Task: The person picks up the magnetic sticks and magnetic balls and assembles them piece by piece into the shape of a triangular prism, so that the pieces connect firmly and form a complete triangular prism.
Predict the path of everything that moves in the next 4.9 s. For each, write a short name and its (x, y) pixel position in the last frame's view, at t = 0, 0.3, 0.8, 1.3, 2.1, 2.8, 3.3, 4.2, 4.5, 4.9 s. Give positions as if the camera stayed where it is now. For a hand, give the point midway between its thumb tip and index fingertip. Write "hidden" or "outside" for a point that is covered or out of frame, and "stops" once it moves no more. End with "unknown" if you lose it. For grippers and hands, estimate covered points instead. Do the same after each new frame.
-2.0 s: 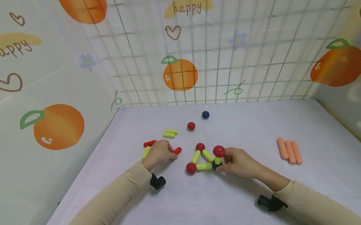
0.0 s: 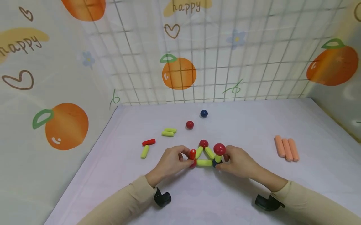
red magnetic ball: (190, 125) (190, 125) (190, 125) (190, 125) (190, 126) (189, 132) (195, 147) (197, 149) stops
left hand: (191, 158) (196, 159) (195, 158) (188, 146) (189, 128) (190, 134) (196, 149) stops
right hand: (219, 164) (222, 166) (222, 153) (221, 153) (223, 154) (222, 153) (221, 153) (221, 153) (222, 153) (227, 151)

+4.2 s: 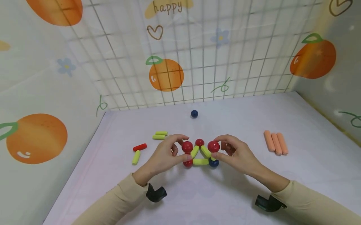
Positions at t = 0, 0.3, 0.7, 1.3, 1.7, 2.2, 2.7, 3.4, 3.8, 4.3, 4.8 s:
long peach magnetic stick: (283, 144) (283, 144) (283, 144) (283, 140) (283, 141) (285, 142) (289, 139) (249, 137) (217, 158) (204, 159) (203, 158)
right hand: (211, 149) (212, 148) (217, 146) (275, 138) (281, 144) (291, 148) (294, 147) (255, 147) (224, 166) (211, 167) (213, 166)

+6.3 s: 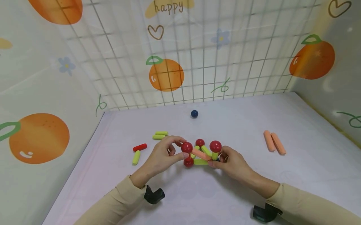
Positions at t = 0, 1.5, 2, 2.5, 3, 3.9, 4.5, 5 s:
short yellow-green magnetic stick: (136, 157) (134, 155) (135, 155) (140, 156) (162, 145) (197, 139) (202, 141) (200, 142)
left hand: (186, 148) (138, 156) (133, 161) (137, 162) (158, 150) (193, 145) stops
right hand: (212, 161) (211, 146) stops

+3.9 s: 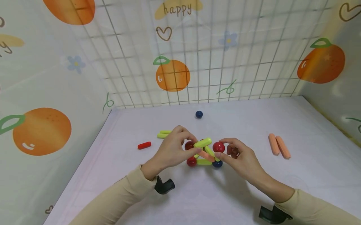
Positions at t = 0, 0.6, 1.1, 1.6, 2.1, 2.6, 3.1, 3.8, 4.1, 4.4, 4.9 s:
red magnetic ball: (189, 146) (189, 146) (189, 146) (189, 146) (189, 146) (189, 146) (189, 146) (187, 141) (186, 136) (191, 134) (198, 130)
long peach magnetic stick: (206, 156) (206, 156) (206, 156) (206, 156) (206, 156) (206, 156) (206, 156) (202, 154) (194, 156) (196, 152) (197, 146)
short yellow-green magnetic stick: (202, 143) (206, 146) (205, 146) (204, 146) (205, 147) (205, 148) (206, 146) (201, 146) (194, 145) (194, 145) (195, 140)
left hand: (197, 148) (201, 149) (199, 149) (199, 149) (200, 151) (200, 150) (201, 149) (191, 142) (185, 137) (186, 138) (193, 151)
right hand: (216, 149) (216, 149) (216, 148) (216, 148) (216, 148) (217, 148) (217, 147) (213, 165) (205, 173) (207, 164) (215, 159)

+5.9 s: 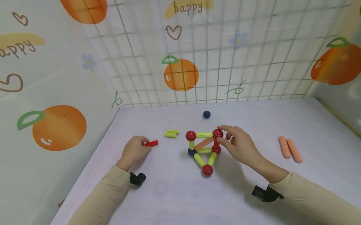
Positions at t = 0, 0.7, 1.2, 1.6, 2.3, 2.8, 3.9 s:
short red magnetic stick: (217, 142) (217, 142) (217, 142) (217, 142) (217, 142) (217, 142) (202, 138)
red magnetic ball: (218, 134) (218, 134) (218, 134) (218, 134) (218, 134) (218, 134) (201, 130)
short yellow-green magnetic stick: (205, 135) (205, 135) (205, 135) (205, 135) (205, 135) (205, 135) (197, 140)
short red magnetic stick: (152, 144) (166, 147) (184, 153) (199, 160) (209, 166) (209, 167) (221, 155)
left hand: (148, 145) (162, 149) (183, 157) (200, 164) (206, 169) (192, 145) (192, 152)
right hand: (216, 135) (217, 135) (217, 135) (217, 135) (217, 135) (218, 135) (221, 124)

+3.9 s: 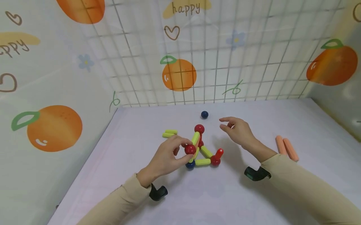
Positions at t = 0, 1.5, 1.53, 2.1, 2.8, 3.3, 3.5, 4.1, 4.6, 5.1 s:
short red magnetic stick: (201, 137) (193, 138) (193, 138) (193, 138) (193, 138) (193, 138) (196, 134) (199, 132) stops
red magnetic ball: (199, 129) (191, 130) (191, 130) (191, 130) (191, 130) (191, 130) (194, 126) (197, 123) stops
long peach magnetic stick: hidden hidden hidden hidden hidden hidden (193, 148) (195, 141) stops
short yellow-green magnetic stick: (195, 139) (189, 140) (189, 140) (189, 140) (189, 140) (189, 140) (190, 136) (193, 132) stops
dark blue magnetic ball: (204, 115) (205, 111) (205, 111) (214, 121) (221, 142) (216, 145) (214, 144) (215, 141) stops
left hand: (191, 151) (186, 154) (186, 154) (186, 153) (187, 153) (186, 153) (185, 148) (188, 143) stops
right hand: (219, 124) (204, 113) (204, 113) (211, 124) (218, 146) (214, 148) (212, 148) (212, 145) (212, 145) (232, 138)

